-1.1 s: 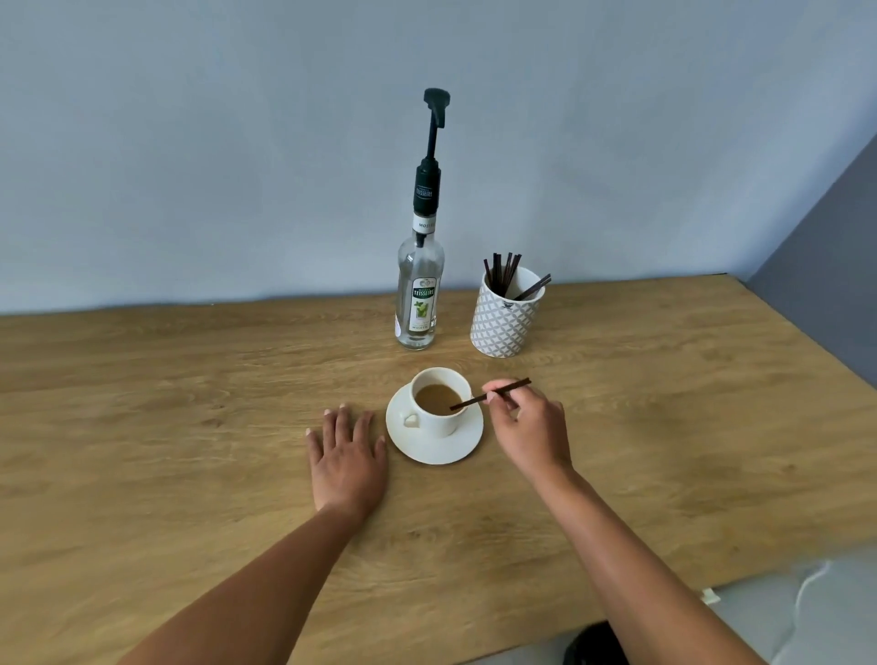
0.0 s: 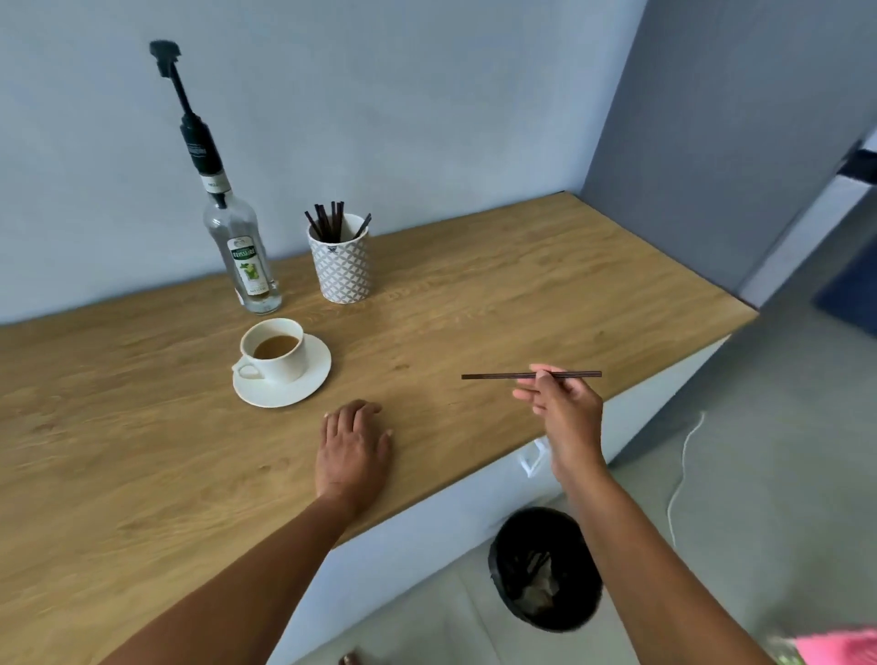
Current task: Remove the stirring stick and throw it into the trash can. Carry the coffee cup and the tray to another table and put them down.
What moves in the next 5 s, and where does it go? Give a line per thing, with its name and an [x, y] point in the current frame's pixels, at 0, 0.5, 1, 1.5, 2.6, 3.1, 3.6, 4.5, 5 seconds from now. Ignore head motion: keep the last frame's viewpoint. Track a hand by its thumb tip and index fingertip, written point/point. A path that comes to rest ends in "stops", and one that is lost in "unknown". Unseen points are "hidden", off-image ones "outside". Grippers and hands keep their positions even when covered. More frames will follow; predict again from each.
dark brown stirring stick: [532, 374] [668, 516] hidden hidden hidden hidden hidden hidden hidden
white coffee cup: [275, 351] [275, 351] [275, 351] [275, 351] [275, 351] [275, 351] [282, 346] [212, 389] [99, 516]
white saucer: [282, 373] [282, 373] [282, 373] [282, 373] [282, 373] [296, 375] [294, 375] [237, 416] [145, 534]
left hand: [388, 431]/[375, 409] [447, 400]/[427, 377] [450, 400]/[429, 377] [377, 401]/[381, 389] [263, 371]/[253, 368] [251, 381]/[230, 375] [259, 386]/[245, 372] [196, 445]/[177, 437] [89, 596]/[49, 599]
right hand: [543, 376]/[531, 371] [675, 519]/[663, 505] [668, 482]/[658, 462] [483, 374]/[468, 362] [299, 369]/[308, 333] [317, 344]/[324, 326] [315, 352]/[310, 341] [256, 379]/[243, 360] [163, 478]/[131, 480]

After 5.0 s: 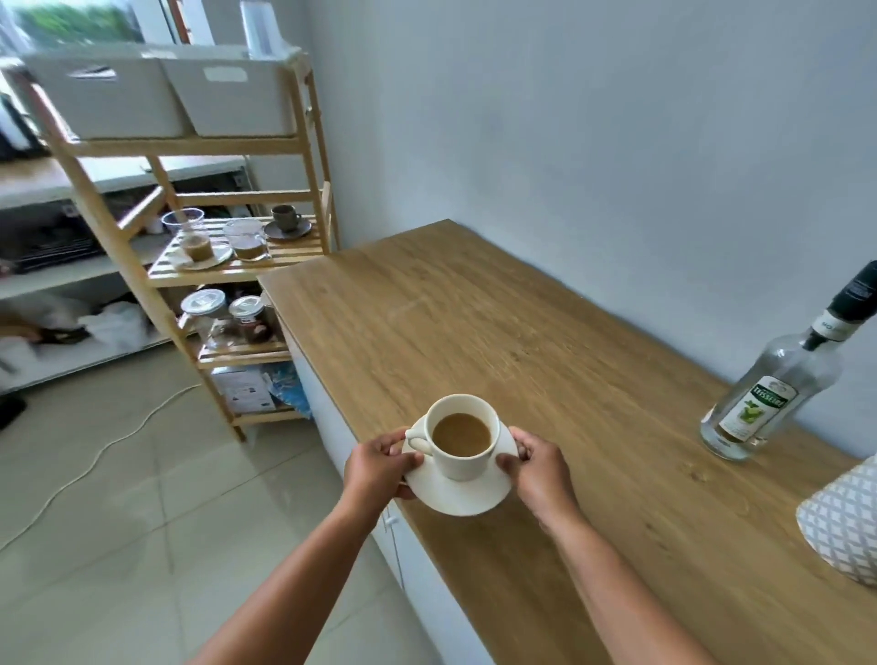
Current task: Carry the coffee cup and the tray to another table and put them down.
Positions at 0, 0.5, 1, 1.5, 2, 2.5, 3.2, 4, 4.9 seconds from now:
white coffee cup: [462, 436] [261, 473] outside outside outside outside outside outside outside
white saucer: [460, 468] [276, 501] outside outside outside outside outside outside outside
left hand: [418, 458]/[413, 435] [224, 508]/[228, 476] outside outside outside outside unknown
right hand: [500, 457]/[492, 436] [320, 485]/[314, 459] [17, 584]/outside outside outside outside outside outside outside

